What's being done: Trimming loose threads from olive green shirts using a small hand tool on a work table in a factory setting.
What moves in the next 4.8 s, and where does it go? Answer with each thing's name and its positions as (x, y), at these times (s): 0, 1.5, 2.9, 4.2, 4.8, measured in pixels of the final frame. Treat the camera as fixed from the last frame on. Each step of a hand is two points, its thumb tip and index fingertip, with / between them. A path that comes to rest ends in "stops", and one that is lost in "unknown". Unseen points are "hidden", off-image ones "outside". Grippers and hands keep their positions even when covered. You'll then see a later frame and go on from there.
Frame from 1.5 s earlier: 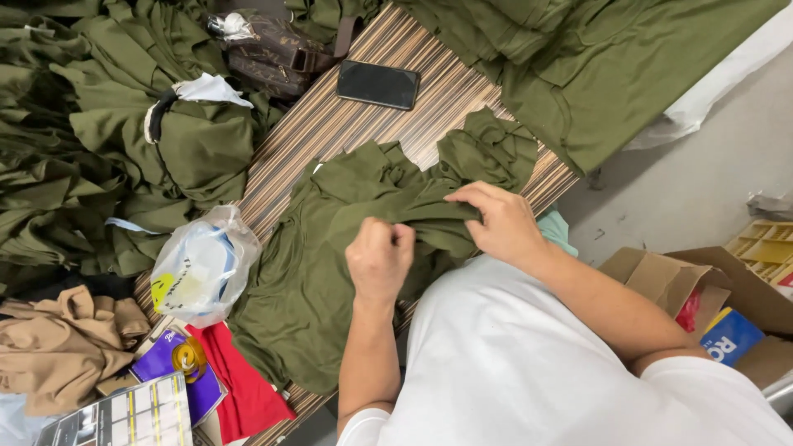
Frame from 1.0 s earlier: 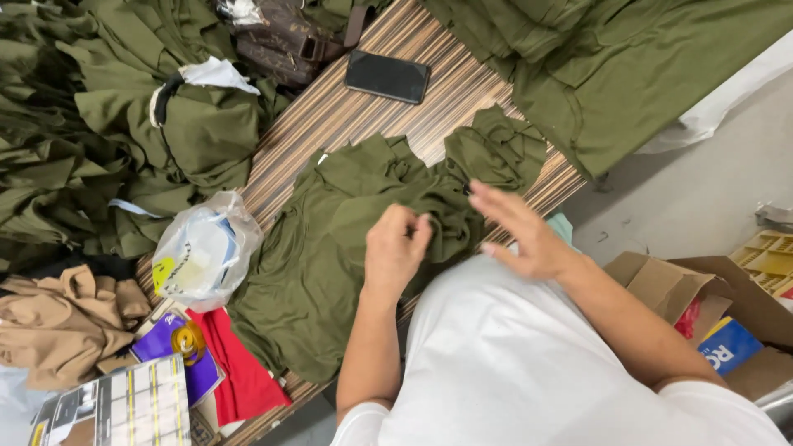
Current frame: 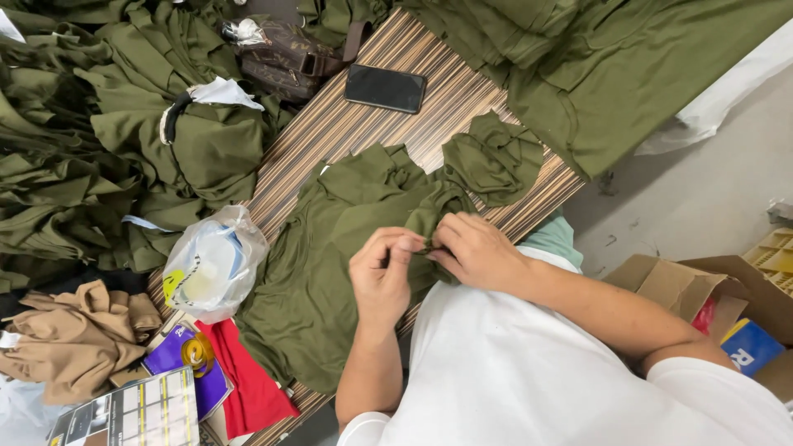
blue-handled thread snips: (387, 259) hidden hidden (281, 269) hidden
left hand: (408, 233)/(424, 247) (418, 266)/(400, 280) (414, 245)/(398, 266) (229, 248)/(252, 249) (460, 227)/(465, 205)
right hand: (431, 252)/(440, 245) (484, 212)/(461, 207) (434, 249)/(429, 246) (456, 200)/(464, 189) (457, 213)/(468, 204)

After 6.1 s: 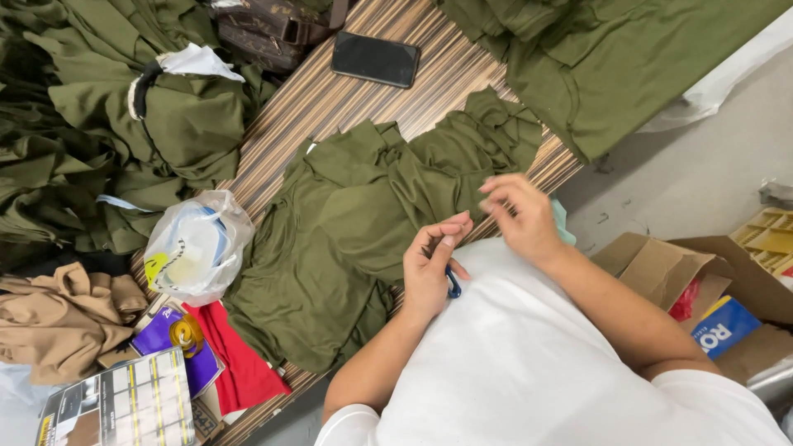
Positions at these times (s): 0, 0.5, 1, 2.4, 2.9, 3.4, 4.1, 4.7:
blue-handled thread snips: (444, 273) (386, 231) (398, 162) (348, 255) (360, 241) (450, 242) (450, 233) (449, 235)
left hand: (449, 236)/(456, 231) (399, 214)/(412, 210) (405, 167)/(403, 171) (356, 236)/(364, 228) (369, 223)/(374, 214) (452, 249)/(441, 212) (460, 240)/(440, 209) (457, 240)/(439, 209)
right hand: (487, 199)/(492, 203) (743, 225)/(757, 210) (467, 145)/(465, 124) (455, 226)/(452, 217) (455, 194)/(451, 191) (465, 202)/(457, 204) (466, 208)/(451, 205) (469, 209)/(454, 207)

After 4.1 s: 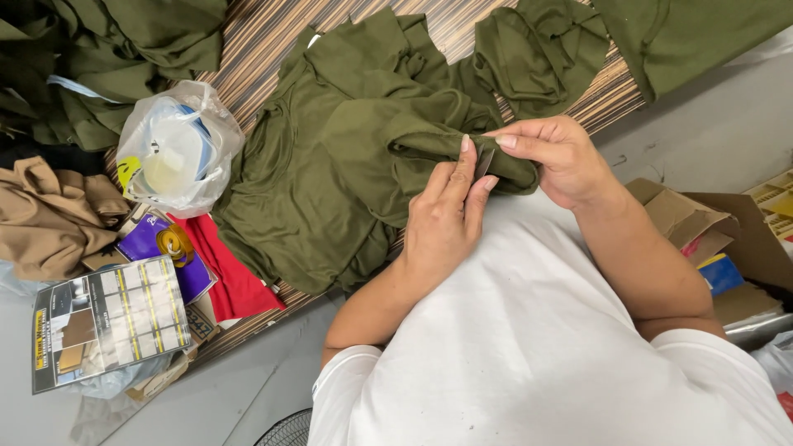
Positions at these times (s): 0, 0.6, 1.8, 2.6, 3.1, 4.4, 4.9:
olive green shirt: (359, 142) (362, 145) (335, 162) (357, 154) (360, 145) (352, 147) (353, 148)
blue-handled thread snips: (478, 171) (477, 174) (445, 216) (451, 168) (440, 148) (439, 153) (420, 171)
left hand: (489, 181)/(472, 140) (485, 180)/(470, 140) (464, 202)/(441, 165) (484, 161)/(473, 132) (466, 135)/(461, 146) (460, 135)/(469, 156) (411, 130)/(431, 149)
right hand: (501, 141)/(482, 134) (503, 142)/(484, 138) (476, 166)/(459, 156) (484, 162)/(481, 98) (485, 157)/(479, 139) (472, 159)/(472, 153) (464, 153)/(458, 149)

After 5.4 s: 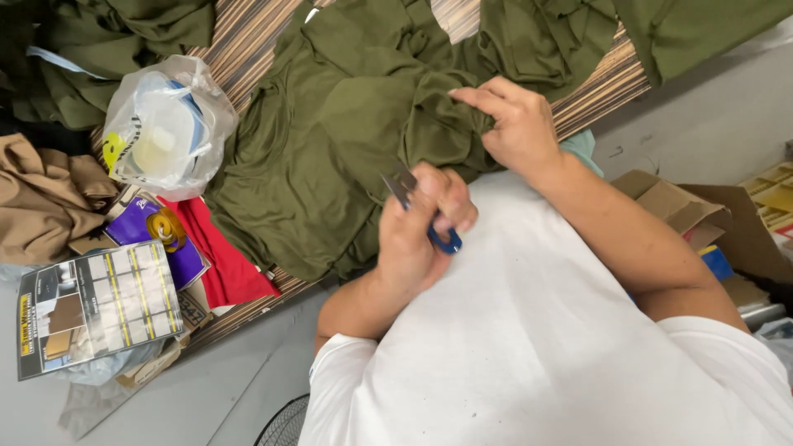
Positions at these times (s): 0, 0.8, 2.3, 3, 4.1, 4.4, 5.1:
blue-handled thread snips: (425, 213) (393, 144) (385, 142) (292, 130) (448, 76) (456, 106) (466, 122)
left hand: (429, 178)/(433, 206) (394, 141)/(406, 134) (401, 117)/(411, 142) (270, 91)/(291, 110) (470, 105)/(477, 73) (484, 136)/(491, 93) (493, 124)/(470, 122)
right hand: (504, 125)/(456, 97) (560, 137)/(494, 106) (501, 137)/(499, 130) (581, 127)/(528, 119) (579, 125)/(565, 128) (505, 124)/(508, 81) (497, 117)/(499, 116)

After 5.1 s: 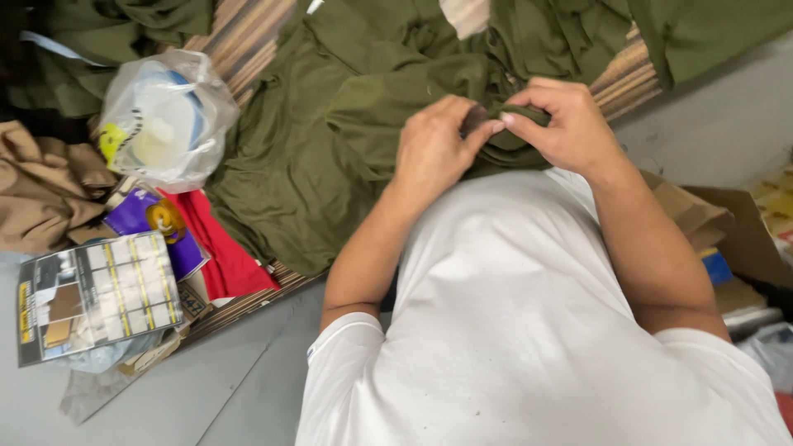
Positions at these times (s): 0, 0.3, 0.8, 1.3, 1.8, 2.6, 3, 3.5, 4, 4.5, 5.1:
olive green shirt: (365, 121) (335, 127) (343, 131) (336, 141) (355, 138) (370, 128) (366, 126) (361, 121) (360, 117) (362, 118) (348, 125)
blue-handled thread snips: (472, 121) (463, 112) (430, 125) (442, 129) (464, 129) (482, 136) (483, 133) (443, 121) (476, 156) (445, 178) (433, 149)
left hand: (500, 125)/(476, 122) (475, 113)/(460, 119) (460, 115)/(467, 128) (465, 90)/(473, 105) (486, 95)/(501, 114) (507, 106)/(516, 124) (511, 109)/(511, 136) (452, 81)/(456, 104) (470, 163)/(465, 162) (462, 190)/(452, 183) (433, 100)/(439, 132)
right hand: (504, 117)/(506, 115) (501, 120)/(498, 109) (492, 142)/(486, 143) (479, 141)/(493, 122) (538, 129)/(524, 115) (537, 138)/(534, 143) (526, 152)/(531, 154) (528, 155)/(537, 160) (528, 183)/(532, 173) (539, 169)/(547, 171) (500, 154)/(502, 155)

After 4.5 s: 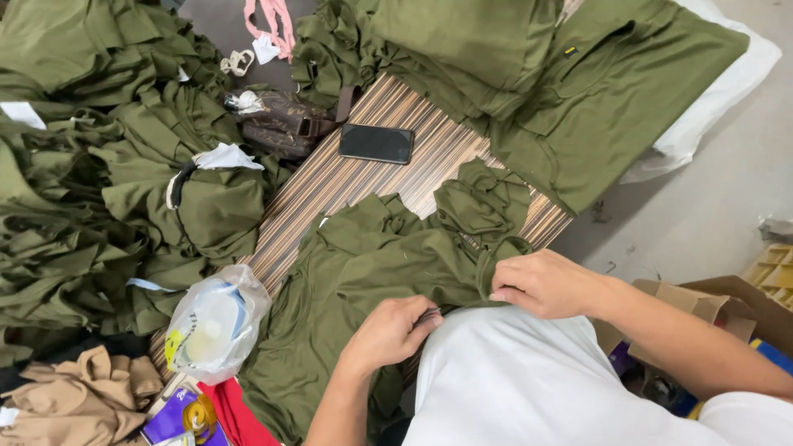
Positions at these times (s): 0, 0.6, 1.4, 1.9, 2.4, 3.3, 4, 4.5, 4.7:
blue-handled thread snips: (428, 317) (411, 297) (377, 295) (431, 315) (428, 295) (427, 291) (318, 219) (398, 339) (405, 332)
left hand: (442, 324)/(435, 321) (403, 265)/(413, 285) (382, 267)/(391, 278) (441, 317)/(429, 322) (438, 296)/(418, 311) (447, 292)/(449, 282) (345, 200)/(340, 194) (435, 325)/(408, 313) (415, 302)/(418, 306)
right hand: (493, 296)/(502, 296) (462, 291)/(467, 292) (461, 294)/(472, 294) (486, 288)/(506, 287) (447, 319)/(452, 303) (457, 277)/(466, 289) (447, 291)/(439, 240) (457, 352)/(432, 315) (454, 304)/(439, 286)

